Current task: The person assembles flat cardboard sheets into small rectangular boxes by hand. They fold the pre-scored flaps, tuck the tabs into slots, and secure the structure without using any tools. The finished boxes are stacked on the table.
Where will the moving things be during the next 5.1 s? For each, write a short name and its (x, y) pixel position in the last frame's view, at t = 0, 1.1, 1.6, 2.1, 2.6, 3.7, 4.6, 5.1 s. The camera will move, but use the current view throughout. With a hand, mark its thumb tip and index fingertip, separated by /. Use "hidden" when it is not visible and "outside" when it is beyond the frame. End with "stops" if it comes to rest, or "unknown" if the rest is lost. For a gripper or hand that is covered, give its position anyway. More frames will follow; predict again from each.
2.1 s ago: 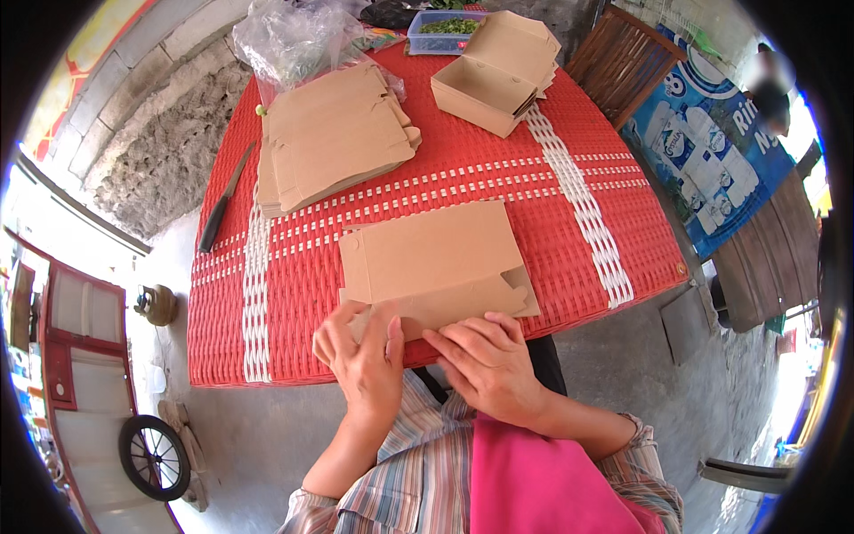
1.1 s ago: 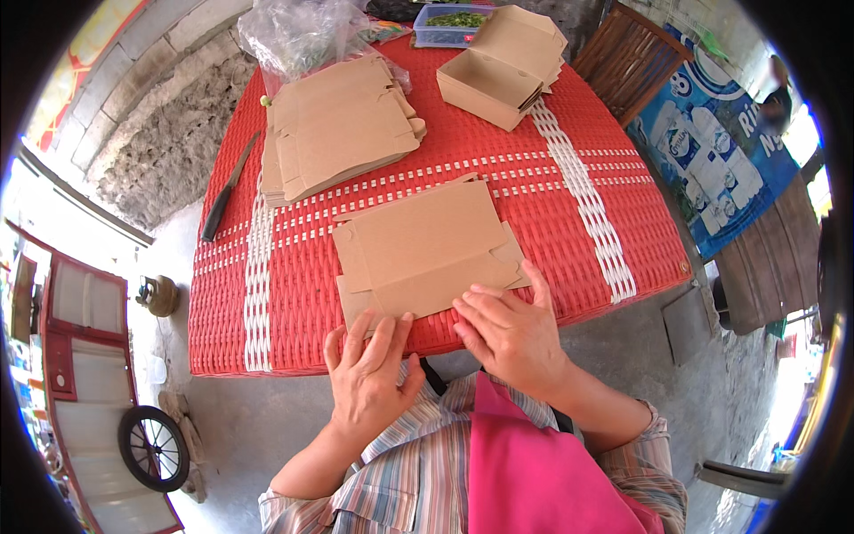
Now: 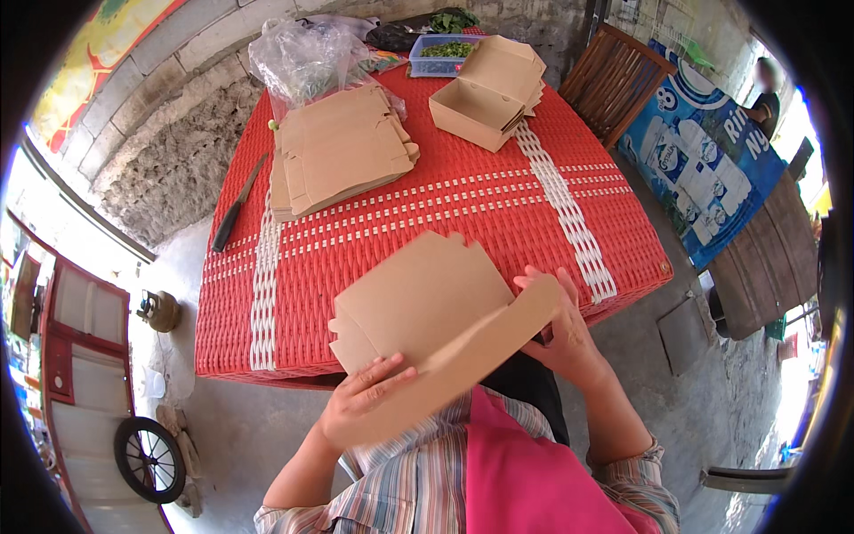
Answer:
brown cardboard box blank: (434, 327) (401, 271) (394, 253) (400, 257) (399, 257) (367, 277) (385, 284) (382, 274)
left hand: (399, 405)/(391, 404) (366, 330)/(297, 293) (366, 320)/(354, 282) (400, 361)/(401, 324) (363, 367)/(367, 339) (431, 384)/(435, 349) (437, 349)/(433, 329) (427, 302)/(417, 277)
right hand: (516, 336)/(516, 292) (467, 287)/(484, 220) (462, 284)/(453, 232) (420, 358)/(416, 323) (465, 327)/(465, 314) (446, 356)/(422, 322) (491, 338)/(482, 310) (486, 296)/(493, 291)

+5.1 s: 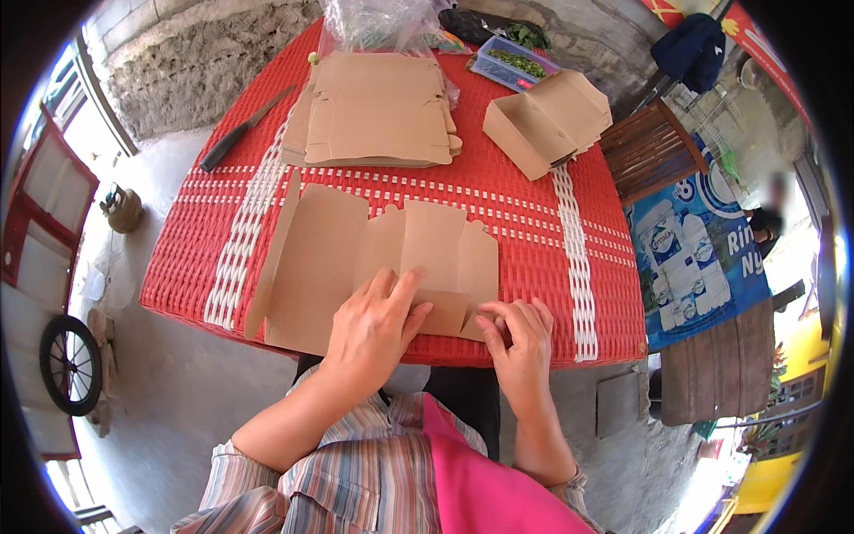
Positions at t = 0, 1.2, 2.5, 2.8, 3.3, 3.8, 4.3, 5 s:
brown cardboard box blank: (382, 262) (379, 271) (405, 269) (402, 265) stops
left hand: (422, 308)/(421, 279) (408, 374)/(415, 324) (346, 358)/(351, 319) (349, 339)/(348, 323) (353, 312)/(350, 294) (374, 372)/(383, 321) (348, 367)/(349, 321) (308, 354)/(323, 318)
right hand: (480, 320)/(487, 318) (489, 349)/(487, 341) (425, 342)/(430, 332) (423, 312)/(432, 310) (417, 338)/(410, 321) (404, 367)/(398, 327) (411, 359)/(409, 325) (408, 354)/(407, 322)

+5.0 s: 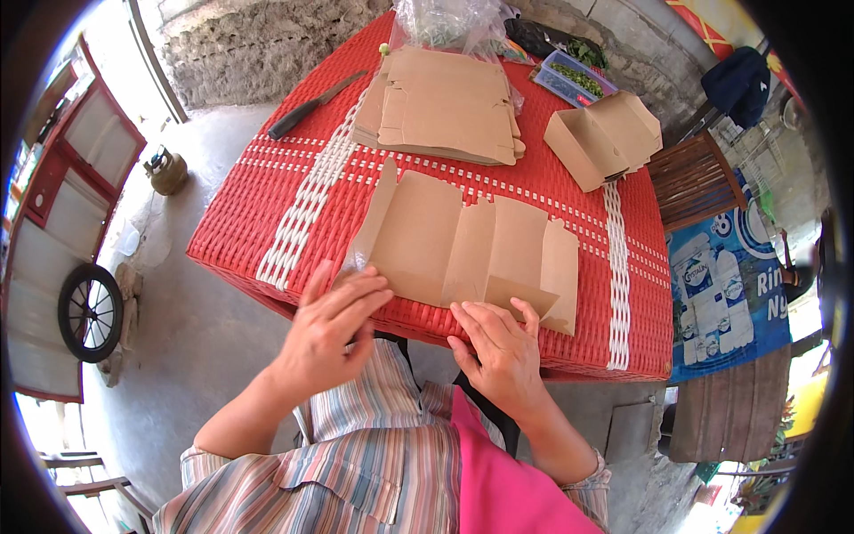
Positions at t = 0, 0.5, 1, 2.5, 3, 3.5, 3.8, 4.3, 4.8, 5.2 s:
brown cardboard box blank: (464, 248) (462, 250) (464, 250) (426, 283) (437, 274) (455, 262) (451, 261) (440, 266) (445, 257) (450, 253)
left hand: (356, 325)/(379, 291) (341, 292)/(343, 282) (363, 263)/(354, 254) (418, 354)/(434, 316) (459, 360)/(484, 335) (480, 323)/(492, 310) (474, 328)/(504, 314) (450, 371)/(484, 333) (454, 363)/(485, 323) (436, 354)/(470, 315)
right hand: (454, 339)/(458, 306) (454, 339)/(458, 307) (456, 341)/(459, 307) (541, 382)/(548, 368) (533, 365)/(532, 345) (539, 329)/(546, 320) (521, 350)/(528, 330) (495, 370)/(501, 339) (490, 370)/(502, 328) (490, 368)/(503, 327)

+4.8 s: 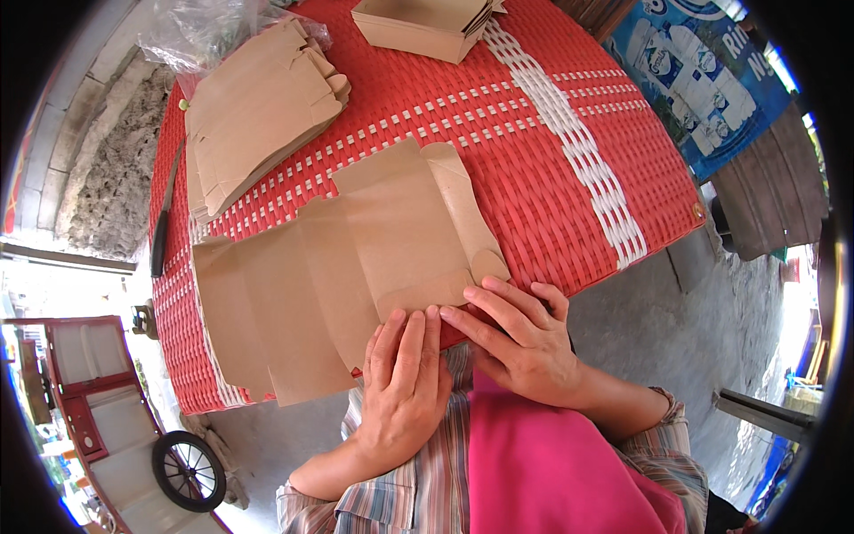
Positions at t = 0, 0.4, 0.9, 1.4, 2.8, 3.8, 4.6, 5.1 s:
brown cardboard box blank: (344, 270) (343, 264) (364, 254) (377, 260) (373, 264) (370, 267) (367, 261) (376, 260)
left hand: (433, 363)/(431, 312) (407, 368)/(407, 316) (360, 377)/(358, 342) (359, 363)/(363, 350) (394, 390)/(374, 349) (333, 390)/(325, 375) (310, 369)/(297, 366) (326, 379)/(315, 368)
right hand: (478, 343)/(454, 304) (478, 341)/(455, 302) (492, 323)/(483, 284) (416, 352)/(405, 325) (420, 380)/(392, 341) (429, 356)/(398, 333) (423, 363)/(395, 338) (368, 392)/(333, 361)

